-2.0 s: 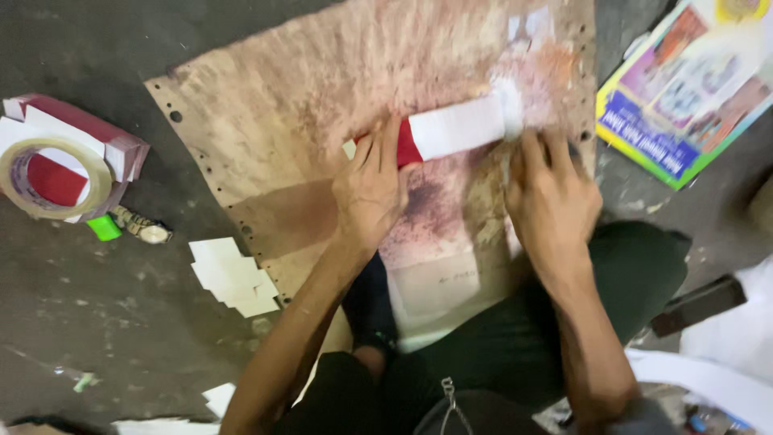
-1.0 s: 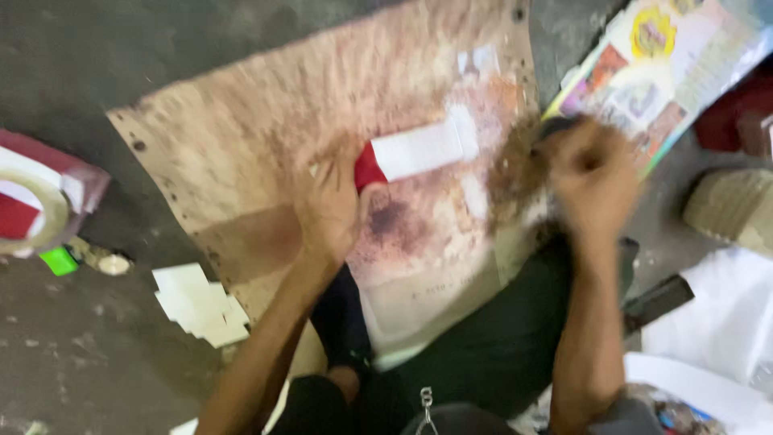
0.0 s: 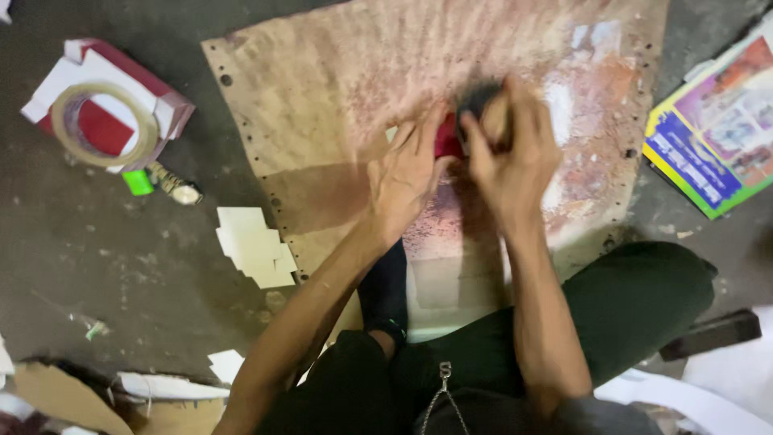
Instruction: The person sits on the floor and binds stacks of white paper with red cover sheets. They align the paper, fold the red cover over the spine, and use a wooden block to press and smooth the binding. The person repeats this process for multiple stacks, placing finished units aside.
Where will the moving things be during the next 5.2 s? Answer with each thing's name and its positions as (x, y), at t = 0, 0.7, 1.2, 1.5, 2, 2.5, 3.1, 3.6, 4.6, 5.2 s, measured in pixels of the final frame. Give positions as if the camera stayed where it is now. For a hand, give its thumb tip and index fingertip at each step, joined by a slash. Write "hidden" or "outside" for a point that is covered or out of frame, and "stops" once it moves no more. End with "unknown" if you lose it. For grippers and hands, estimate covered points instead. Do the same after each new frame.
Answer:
round dark wooden block: (488, 115) (544, 173) (570, 144) (498, 109) (603, 116) (627, 97) stops
stack of red and white paper blanks: (452, 133) (476, 126) (467, 125) (454, 136) (474, 126) (463, 149) (491, 136) (485, 140) (421, 223) (391, 228)
stack of red and white paper blanks: hidden hidden hidden hidden hidden (420, 131) (309, 100) stops
left hand: (445, 163)/(430, 104) (451, 158)/(434, 100) (444, 162)/(429, 103) (452, 163)/(430, 100) (443, 162)/(439, 135) (390, 139)/(395, 102) (456, 150)/(468, 110) (457, 163)/(461, 136) (395, 225)/(414, 201) (383, 259)/(386, 228)
right hand: (477, 144)/(510, 109) (520, 167)/(537, 130) (536, 149)/(585, 119) (503, 117)/(529, 92) (560, 114)/(616, 85) (441, 182)/(528, 109) (556, 158)/(600, 116) (497, 204)/(509, 179) (456, 253)/(453, 247) (424, 207)/(440, 185)

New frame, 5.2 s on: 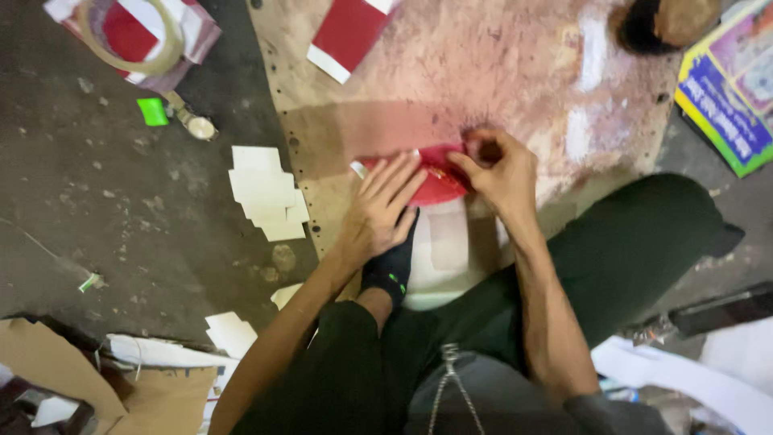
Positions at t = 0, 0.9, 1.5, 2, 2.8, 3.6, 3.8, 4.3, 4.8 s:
stack of red and white paper blanks: (425, 173) (431, 173) (424, 150) (444, 198) (428, 181) (424, 188) (422, 184) (422, 182) (424, 176)
left hand: (414, 204)/(423, 166) (423, 207)/(424, 168) (420, 206)/(424, 163) (432, 242)/(437, 199) (423, 230)/(425, 187) (424, 224)/(425, 183) stops
right hand: (460, 153)/(477, 133) (459, 164)/(469, 154) (464, 157)/(478, 139) (484, 188)/(491, 177) (463, 173)/(475, 158) (454, 177)/(465, 157) (444, 180)/(460, 153) (451, 170)/(464, 153) (454, 165)/(464, 150)

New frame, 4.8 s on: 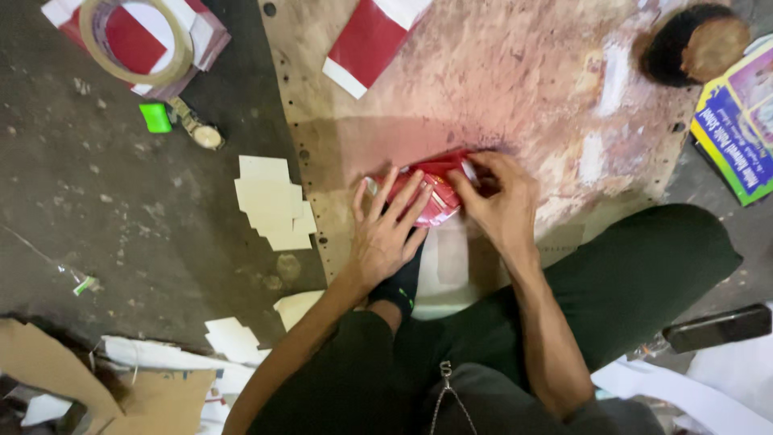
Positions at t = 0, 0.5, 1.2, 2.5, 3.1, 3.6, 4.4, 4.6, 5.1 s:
left hand: (425, 234)/(426, 193) (428, 233)/(426, 191) (428, 231)/(421, 187) (430, 231)/(419, 187) (425, 230)/(417, 187) (426, 229)/(417, 186) (421, 228)/(413, 186) stops
right hand: (459, 178)/(470, 164) (454, 181)/(467, 164) (462, 176)/(468, 162) (446, 179)/(462, 159) (444, 181)/(458, 158) (443, 182)/(455, 158) (446, 175)/(455, 160) (451, 173)/(459, 162) (441, 177)/(452, 158)

